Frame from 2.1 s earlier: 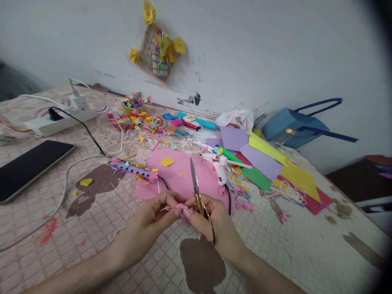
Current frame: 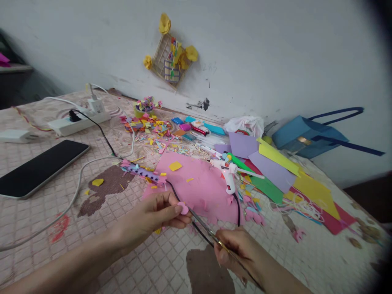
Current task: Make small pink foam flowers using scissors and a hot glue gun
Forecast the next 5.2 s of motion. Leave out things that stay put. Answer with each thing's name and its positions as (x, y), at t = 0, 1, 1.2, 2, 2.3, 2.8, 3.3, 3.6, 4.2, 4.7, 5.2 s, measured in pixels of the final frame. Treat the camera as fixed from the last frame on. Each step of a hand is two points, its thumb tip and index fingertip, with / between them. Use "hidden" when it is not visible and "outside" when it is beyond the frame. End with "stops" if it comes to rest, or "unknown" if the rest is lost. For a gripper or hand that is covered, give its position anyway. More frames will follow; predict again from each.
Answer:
gold-handled scissors: (214, 237) (216, 240) (216, 240) (214, 238) (203, 235) (200, 236) (199, 235) (199, 234) (200, 236) (206, 238) (212, 241)
small pink foam piece: (183, 208) (183, 209) (184, 209) (184, 207) (183, 203) (181, 201) (180, 201) (180, 200) (181, 201) (184, 203) (186, 206)
right hand: (215, 247)/(229, 263) (215, 248)/(231, 264) (217, 255)/(231, 268) (221, 251)/(224, 268) (205, 248)/(209, 264) (199, 250)/(200, 267) (198, 250)/(198, 266) (198, 249)/(200, 266) (201, 249)/(201, 266) (204, 253)/(211, 269) (207, 253)/(212, 272)

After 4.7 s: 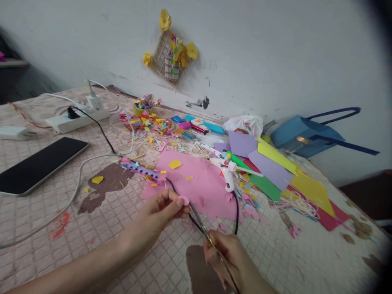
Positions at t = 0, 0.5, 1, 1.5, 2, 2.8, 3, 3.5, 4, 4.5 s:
gold-handled scissors: (206, 234) (211, 237) (213, 239) (213, 242) (214, 242) (215, 209) (209, 207) (207, 208) (206, 208) (201, 212)
small pink foam piece: (184, 200) (186, 203) (185, 205) (184, 209) (183, 213) (185, 205) (189, 206) (195, 212) (193, 218) (190, 223)
left hand: (187, 199)/(186, 206) (189, 201)/(185, 209) (189, 204)/(186, 211) (188, 209)/(186, 216) (187, 212)/(183, 218) (186, 203)/(185, 211) (180, 210)/(188, 212) (181, 225)/(198, 224) (190, 217)/(194, 215) (195, 224)/(188, 232)
right hand: (204, 248)/(210, 263) (207, 248)/(211, 267) (209, 250)/(222, 269) (210, 263)/(226, 274) (215, 258)/(223, 278) (202, 222)/(196, 225) (195, 218)/(193, 225) (192, 216)/(197, 229) (195, 224)/(199, 230) (194, 236)/(199, 236)

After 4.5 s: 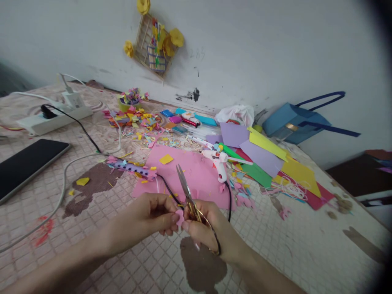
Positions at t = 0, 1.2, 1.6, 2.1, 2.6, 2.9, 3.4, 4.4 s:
gold-handled scissors: (191, 205) (185, 211) (185, 210) (185, 211) (182, 214) stops
small pink foam piece: (180, 216) (163, 184) (161, 183) stops
left hand: (184, 218)/(178, 226) (165, 183)/(164, 191) (164, 183)/(163, 191) (165, 184)/(162, 188) (165, 181)/(162, 187) stops
right hand: (184, 229)/(189, 228) (185, 227)/(190, 234) (184, 223)/(189, 231) (182, 226)/(190, 234) (174, 226)/(184, 238) (175, 225)/(183, 239) (171, 225)/(181, 239) (171, 225)/(180, 239)

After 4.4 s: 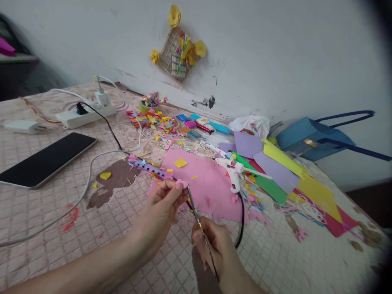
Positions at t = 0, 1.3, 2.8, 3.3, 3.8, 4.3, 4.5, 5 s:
gold-handled scissors: (197, 217) (204, 221) (210, 228) (212, 229) stops
small pink foam piece: (183, 185) (184, 186) (186, 191) (186, 193) (186, 193) (186, 195) stops
left hand: (186, 184)/(182, 191) (186, 185)/(185, 192) (189, 190)/(187, 198) (189, 192)/(186, 203) (190, 193)/(186, 202) (187, 194)/(185, 203) (188, 195)/(186, 205) (188, 198)/(184, 205)
right hand: (190, 230)/(196, 245) (196, 233)/(210, 249) (211, 237)/(219, 252) (213, 241)/(220, 254) (212, 241)/(217, 254) (212, 239)/(220, 254) (209, 242)/(222, 255) (214, 242)/(223, 253)

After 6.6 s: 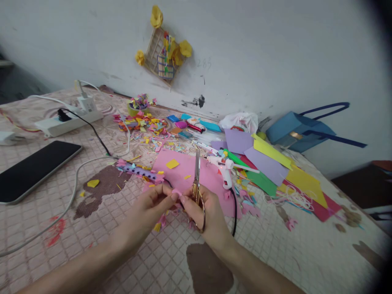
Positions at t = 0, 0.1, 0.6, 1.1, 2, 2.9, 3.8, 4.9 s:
gold-handled scissors: (197, 187) (196, 187) (201, 185) (201, 190) (199, 193) (187, 215) (187, 214) (192, 217)
small pink foam piece: (177, 194) (178, 195) (179, 197) (181, 197) (183, 204) (170, 185) (169, 185) (172, 187)
left hand: (180, 194)/(179, 202) (181, 195)/(180, 201) (183, 196)/(179, 206) (181, 198)/(179, 205) (183, 203)/(182, 194) (172, 185)/(171, 195) (174, 186)/(171, 194) (174, 187)/(174, 195)
right hand: (180, 196)/(184, 202) (181, 198)/(184, 203) (189, 193)/(191, 204) (183, 197)/(185, 202) (187, 204)/(187, 207) (183, 223)/(186, 238) (181, 224)/(188, 240) (185, 229)/(195, 242)

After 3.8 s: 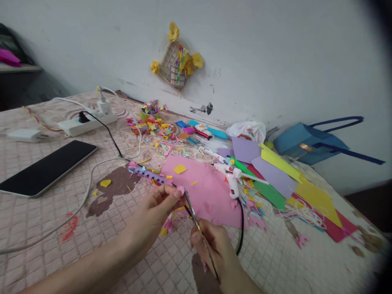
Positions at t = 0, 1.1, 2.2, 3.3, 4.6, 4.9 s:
gold-handled scissors: (196, 221) (201, 224) (211, 233) (223, 247) (228, 253) (228, 254)
small pink foam piece: (181, 190) (184, 192) (188, 200) (190, 218) (191, 226) (190, 225)
left hand: (185, 191)/(182, 199) (185, 193)/(185, 200) (190, 200)/(186, 208) (194, 218)/(186, 221) (195, 229)/(189, 227) (195, 229)/(189, 226)
right hand: (191, 230)/(196, 248) (195, 236)/(203, 251) (203, 245)/(218, 260) (229, 260)/(238, 281) (229, 264)/(241, 289) (231, 269)/(238, 292)

